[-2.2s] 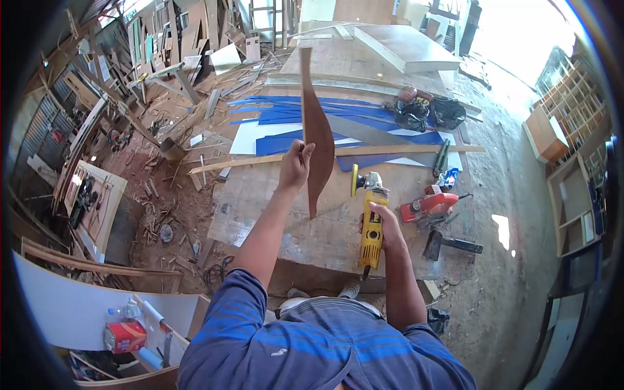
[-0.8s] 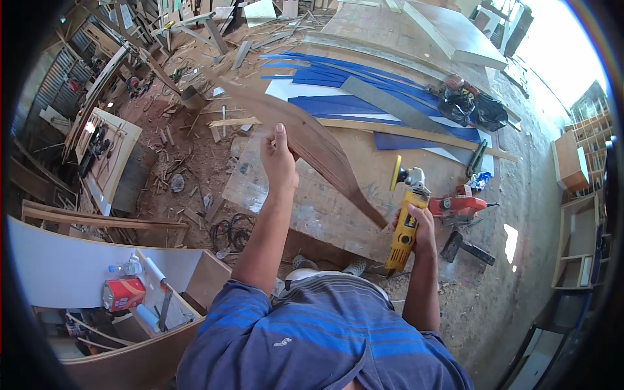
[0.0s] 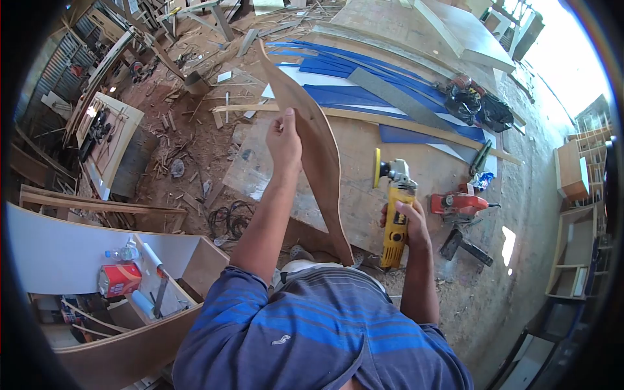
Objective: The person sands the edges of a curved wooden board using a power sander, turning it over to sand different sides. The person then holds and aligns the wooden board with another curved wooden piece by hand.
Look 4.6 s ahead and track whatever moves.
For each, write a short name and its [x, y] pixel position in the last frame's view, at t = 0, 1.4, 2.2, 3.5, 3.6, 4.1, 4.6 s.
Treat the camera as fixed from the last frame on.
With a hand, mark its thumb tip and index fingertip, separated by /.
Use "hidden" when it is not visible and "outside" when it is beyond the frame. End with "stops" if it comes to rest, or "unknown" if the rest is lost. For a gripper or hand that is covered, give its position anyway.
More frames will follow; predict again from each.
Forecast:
curved wooden board: [314, 136] [371, 132] [376, 133] [404, 174] [411, 182] [391, 185] [396, 189]
yellow power sander: [398, 212] [405, 201] [411, 195] [448, 199] [450, 206] [422, 225] [424, 226]
left hand: [288, 108]/[292, 117] [364, 133]/[350, 110] [369, 144]/[359, 113] [408, 69]/[413, 81] [413, 76]/[421, 88] [357, 71]/[378, 84] [356, 75]/[380, 98]
right hand: [398, 203]/[393, 198] [410, 188]/[397, 189] [414, 175]/[399, 182] [446, 178]/[436, 180] [446, 183]/[436, 185] [421, 203]/[410, 210] [425, 204]/[413, 211]

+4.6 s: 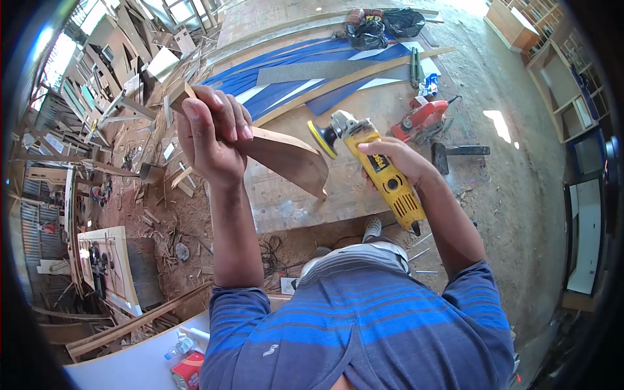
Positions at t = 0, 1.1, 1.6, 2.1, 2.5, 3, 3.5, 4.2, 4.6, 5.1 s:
curved wooden board: [285, 158] [292, 156] [296, 157] [306, 162] [304, 161] [305, 159] [310, 152] [324, 153] [293, 124] [260, 146]
yellow power sander: [377, 164] [393, 153] [381, 162] [388, 173] [386, 185] [383, 177] [382, 177] [376, 195] [397, 188] [398, 180]
left hand: [177, 107]/[216, 102] [198, 90]/[236, 96] [210, 75]/[245, 86] [225, 77]/[259, 89] [211, 81]/[246, 90] [203, 84]/[240, 90] [207, 74]/[242, 83] [212, 76]/[247, 80] [290, 131]/[288, 128] [229, 135]/[248, 129]
right hand: [362, 145]/[361, 158] [379, 135]/[378, 145] [363, 147]/[361, 151] [374, 155]/[369, 158] [375, 166]/[372, 178] [369, 157]/[367, 167] [371, 159]/[366, 171] [366, 176]/[361, 190] [393, 168]/[385, 181] [396, 163]/[387, 176]

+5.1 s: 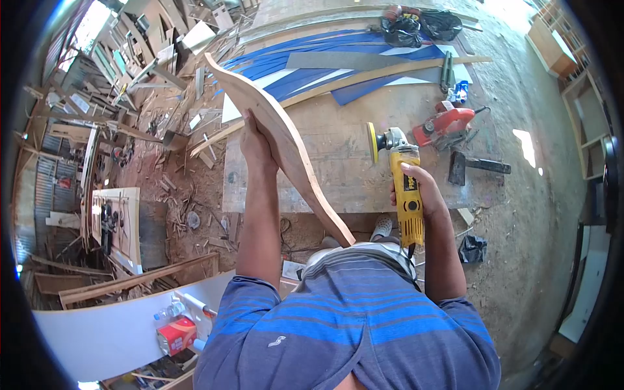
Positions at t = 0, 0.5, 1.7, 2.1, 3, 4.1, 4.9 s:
curved wooden board: [273, 127] [252, 135] [243, 144] [242, 149] [224, 154] [284, 169] [300, 167]
yellow power sander: [406, 181] [396, 184] [379, 184] [389, 182] [387, 180] [392, 186] [384, 179]
left hand: [243, 113]/[264, 109] [211, 124]/[225, 115] [206, 135]/[219, 133] [208, 151]/[216, 149] [212, 159]/[214, 153] [284, 167]/[285, 168] [283, 181]/[273, 173]
right hand: [406, 163]/[395, 175] [394, 166]/[387, 176] [374, 167]/[370, 177] [385, 164]/[382, 175] [383, 162]/[382, 172] [387, 170]/[387, 178] [377, 163]/[380, 169]

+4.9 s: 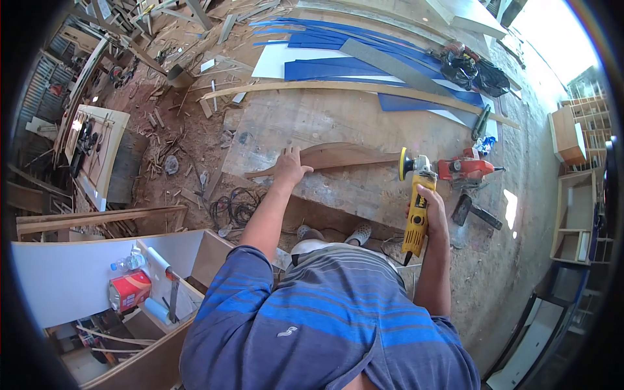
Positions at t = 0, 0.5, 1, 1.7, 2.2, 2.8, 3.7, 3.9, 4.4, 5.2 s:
curved wooden board: [330, 156] [331, 159] [324, 163] [333, 160] [336, 160] [339, 160] stops
yellow power sander: [419, 202] [392, 186] [355, 175] [367, 171] [382, 174] [387, 171] [385, 171] [393, 169] [405, 165] [385, 167]
left hand: [306, 163]/[299, 151] [310, 166]/[311, 158] [308, 162]/[310, 159] [317, 164]/[312, 160] [318, 165]/[312, 159] [322, 167]/[315, 160] [332, 164]/[324, 158] stops
right hand: [421, 186]/[417, 191] [382, 176]/[400, 175] [346, 177]/[367, 170] [360, 171]/[379, 167] [373, 170]/[390, 170] [379, 171]/[398, 169] [378, 168]/[395, 167] [385, 165]/[401, 166] [400, 164]/[415, 162] [376, 167]/[396, 165]

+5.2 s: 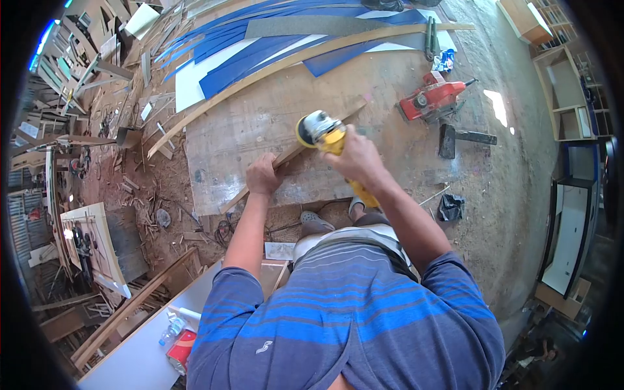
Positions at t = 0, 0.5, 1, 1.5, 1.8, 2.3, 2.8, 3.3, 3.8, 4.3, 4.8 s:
curved wooden board: [291, 151] [295, 148] [297, 147] [297, 147] [289, 154] [298, 146] [300, 144] [300, 144] [258, 115] [286, 159] [277, 162]
yellow power sander: [336, 147] [345, 140] [368, 125] [379, 124] [330, 150] [355, 130] [374, 125] [404, 128] [423, 154] [407, 144] [342, 157]
left hand: [286, 163]/[275, 162] [286, 163]/[276, 161] [285, 165]/[276, 161] [286, 164]/[276, 161] [287, 162]/[276, 160] [287, 163]/[276, 161] [285, 164]/[275, 161] [291, 164]/[282, 150] [255, 117]/[246, 118] [269, 161]/[277, 167] [260, 177]/[261, 190]
right hand: [325, 154]/[348, 138] [336, 145]/[356, 134] [363, 129]/[380, 119] [370, 124]/[391, 115] [322, 158]/[342, 141] [348, 134]/[367, 123] [369, 129]/[385, 118] [397, 126]/[415, 122] [413, 150]/[432, 147] [397, 143]/[414, 137] [330, 162]/[351, 144]

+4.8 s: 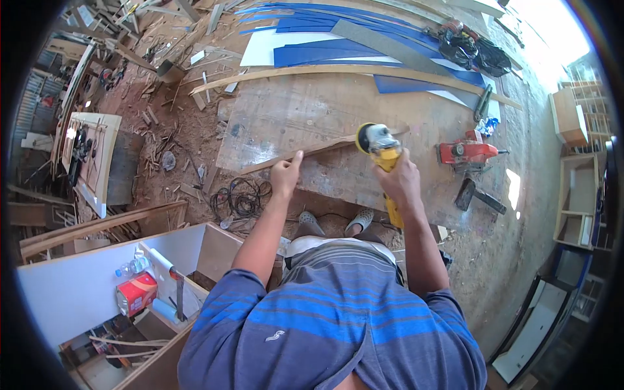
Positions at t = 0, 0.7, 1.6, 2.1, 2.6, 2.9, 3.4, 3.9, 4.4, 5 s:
curved wooden board: [322, 147] [331, 145] [321, 145] [322, 146] [328, 145] [334, 147] [337, 141] [341, 141] [343, 140] [348, 140]
yellow power sander: [387, 165] [317, 165] [374, 152] [390, 152] [404, 152] [386, 155] [379, 154] [402, 149] [412, 144] [435, 155]
left hand: [302, 153]/[295, 167] [289, 162]/[289, 150] [293, 159]/[291, 151] [287, 164]/[291, 151] [293, 161]/[291, 151] [313, 157]/[304, 143] [333, 149]/[324, 144] [326, 151]/[324, 144] [330, 150]/[324, 145] [338, 153]/[334, 128]
right hand: [377, 164]/[398, 157] [313, 177]/[330, 162] [364, 153]/[386, 149] [382, 150]/[399, 150] [397, 149]/[414, 148] [378, 156]/[399, 153] [373, 156]/[390, 153] [398, 151]/[413, 148] [408, 147]/[422, 144] [433, 148]/[447, 153]

